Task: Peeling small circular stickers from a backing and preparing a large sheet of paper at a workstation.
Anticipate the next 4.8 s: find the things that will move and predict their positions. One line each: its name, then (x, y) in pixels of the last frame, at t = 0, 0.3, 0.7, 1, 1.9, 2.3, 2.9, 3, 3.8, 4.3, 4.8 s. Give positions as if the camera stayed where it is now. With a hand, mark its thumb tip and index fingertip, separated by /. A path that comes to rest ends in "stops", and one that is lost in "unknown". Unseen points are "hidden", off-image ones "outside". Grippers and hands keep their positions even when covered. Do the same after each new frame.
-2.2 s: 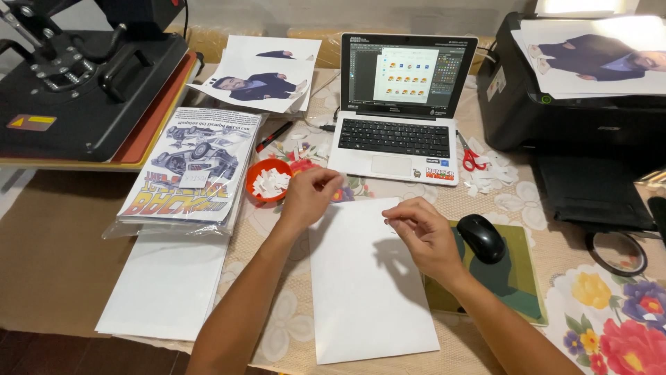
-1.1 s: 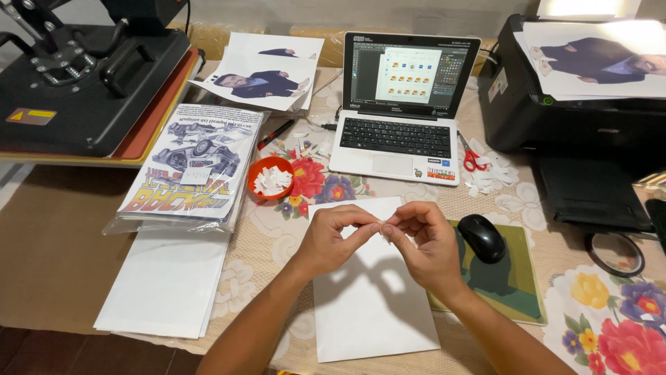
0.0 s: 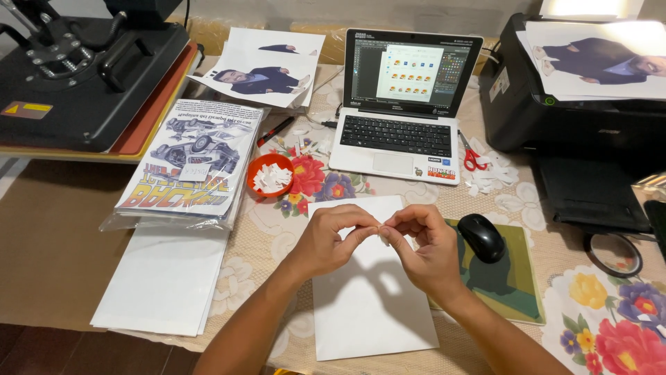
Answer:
small white sticker piece: (382, 231) (380, 230) (381, 231) (382, 228) (373, 228) (377, 232) (375, 236) (374, 236) (368, 238) stops
left hand: (375, 228)/(385, 227) (375, 228)/(385, 227) (379, 230)/(383, 225) (382, 229)/(383, 222) (373, 215)/(371, 219) (362, 217)/(368, 229) (358, 226)/(366, 235) (357, 227)/(365, 235) (346, 227)/(355, 232) (345, 226)/(351, 231) (351, 232)/(355, 235)
right hand: (385, 231)/(398, 218) (383, 231)/(392, 213) (385, 228)/(390, 215) (387, 227)/(393, 218) (377, 240)/(386, 220) (370, 247)/(379, 221) (376, 238)/(375, 229) (376, 239)/(374, 228) (366, 249)/(362, 227) (368, 249)/(365, 228) (374, 245)/(368, 235)

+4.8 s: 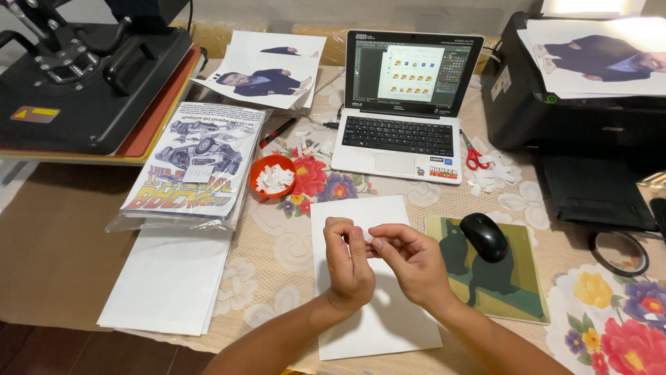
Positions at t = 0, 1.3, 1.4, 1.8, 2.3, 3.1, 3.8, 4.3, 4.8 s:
small white sticker piece: (368, 239) (389, 231) (387, 232) (389, 234) (405, 229) hidden hidden hidden hidden
left hand: (353, 232)/(357, 235) (381, 224)/(381, 228) (382, 226)/(382, 231) (372, 224)/(376, 226) (285, 171)/(282, 166) (349, 195)/(345, 180) (362, 236)/(358, 194) (382, 219)/(374, 183) (392, 203)/(372, 145)
right hand: (376, 244)/(370, 235) (394, 229)/(405, 204) (394, 230)/(402, 204) (396, 230)/(404, 203) (408, 233)/(414, 214) (424, 252)/(426, 243) (420, 245)/(429, 226) (425, 233)/(424, 211) (430, 232)/(433, 212)

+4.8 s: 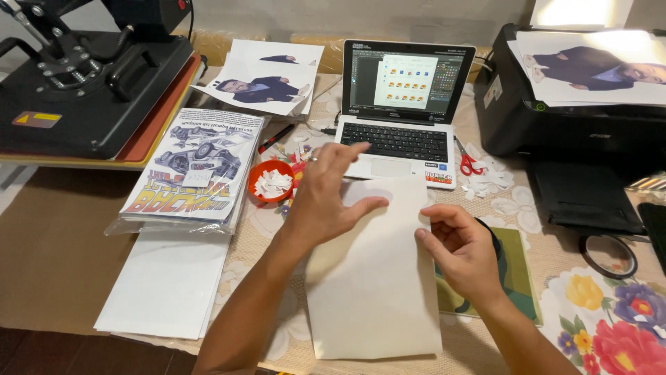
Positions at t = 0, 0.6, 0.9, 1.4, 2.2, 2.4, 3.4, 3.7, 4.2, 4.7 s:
large white paper sheet: (374, 267) (379, 248) (359, 254) (342, 272) (335, 274) (333, 273) stops
left hand: (384, 204)/(364, 148) (347, 236)/(346, 219) (336, 221)/(331, 202) (323, 214)/(336, 187) (324, 223)/(338, 192) (323, 223)/(339, 191) (322, 229)/(340, 199) stops
right hand: (421, 232)/(424, 213) (437, 221)/(450, 207) (448, 225)/(440, 216) (420, 252)/(423, 257) (433, 255)/(446, 273) (419, 261)/(429, 270) (408, 279)/(425, 282) (409, 281)/(427, 288) (408, 273)/(422, 285) (417, 269)/(429, 279)

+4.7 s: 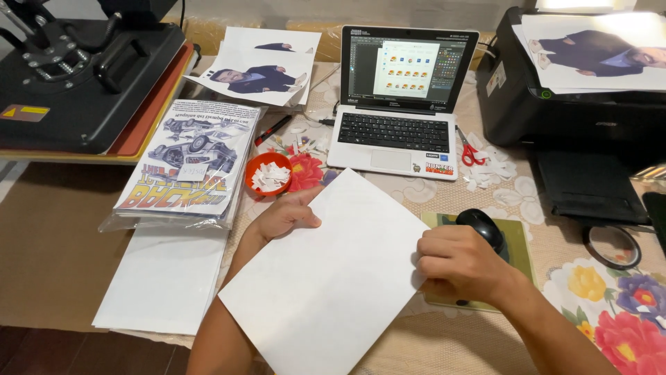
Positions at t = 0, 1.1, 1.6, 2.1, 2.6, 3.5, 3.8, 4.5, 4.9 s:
large white paper sheet: (329, 272) (357, 249) (365, 241) (364, 243) (365, 244) (371, 242) (371, 238) (375, 255) (376, 258)
left hand: (320, 223)/(338, 192) (321, 210)/(321, 170) (341, 226)/(341, 212) (340, 227)/(342, 215) (341, 226)/(341, 215) (343, 219)/(338, 210) (342, 217)/(337, 206) (338, 224)/(336, 203) (336, 227)/(336, 204)
right hand: (419, 264)/(431, 274) (431, 221)/(436, 207) (422, 209)/(426, 201) (424, 207)/(425, 206) (429, 207)/(433, 211) (458, 204)/(461, 202) (450, 198)/(447, 187) (457, 220)/(450, 208) (459, 217)/(452, 206)

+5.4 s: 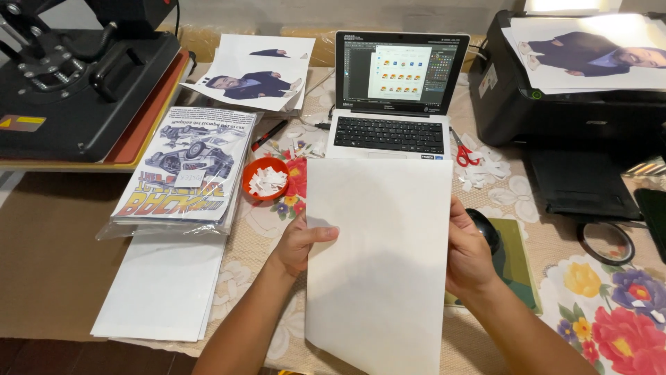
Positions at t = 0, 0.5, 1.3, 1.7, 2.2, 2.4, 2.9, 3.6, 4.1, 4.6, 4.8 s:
small white sticker piece: hidden hidden (452, 206) (424, 219) (425, 228) (421, 225) (419, 225) hidden hidden hidden hidden
small white sticker with backing: hidden hidden hidden hidden hidden hidden (321, 152) (394, 225) (393, 233) (393, 237) (393, 239)
left hand: (331, 235)/(330, 216) (338, 235)/(337, 216) (340, 225)/(313, 198) (299, 161)/(299, 155) (298, 149)/(303, 150) (298, 148)/(301, 150) (321, 148)/(322, 146) (385, 226)/(385, 220) (386, 236)/(384, 227) (387, 240)/(386, 233) (386, 242)/(386, 235)
right hand: (437, 216)/(435, 201) (439, 211)/(444, 202) (455, 208)/(458, 204) (433, 220)/(427, 214) (436, 223)/(424, 215) (429, 226)/(426, 213) (431, 223)/(426, 217) (401, 226)/(405, 223) (400, 250)/(408, 256) (400, 251)/(406, 264) (401, 260)/(405, 267)

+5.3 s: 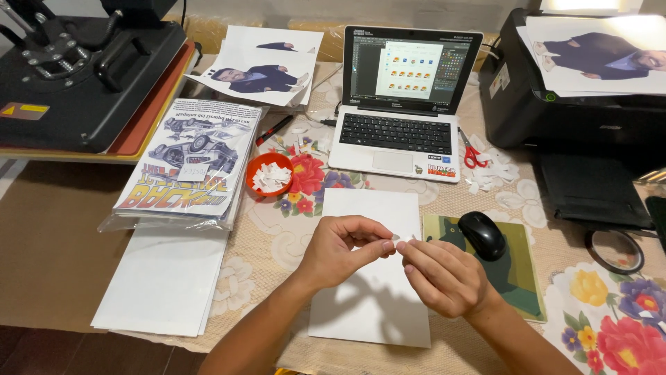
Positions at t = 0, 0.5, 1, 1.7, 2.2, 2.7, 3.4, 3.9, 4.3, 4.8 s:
right hand: (406, 260)/(412, 270) (407, 268)/(410, 273) (404, 273)/(407, 276) (399, 262)/(412, 265) (385, 260)/(404, 231) (399, 249)/(412, 236) (406, 250)/(424, 234) (406, 246)/(414, 243) stops

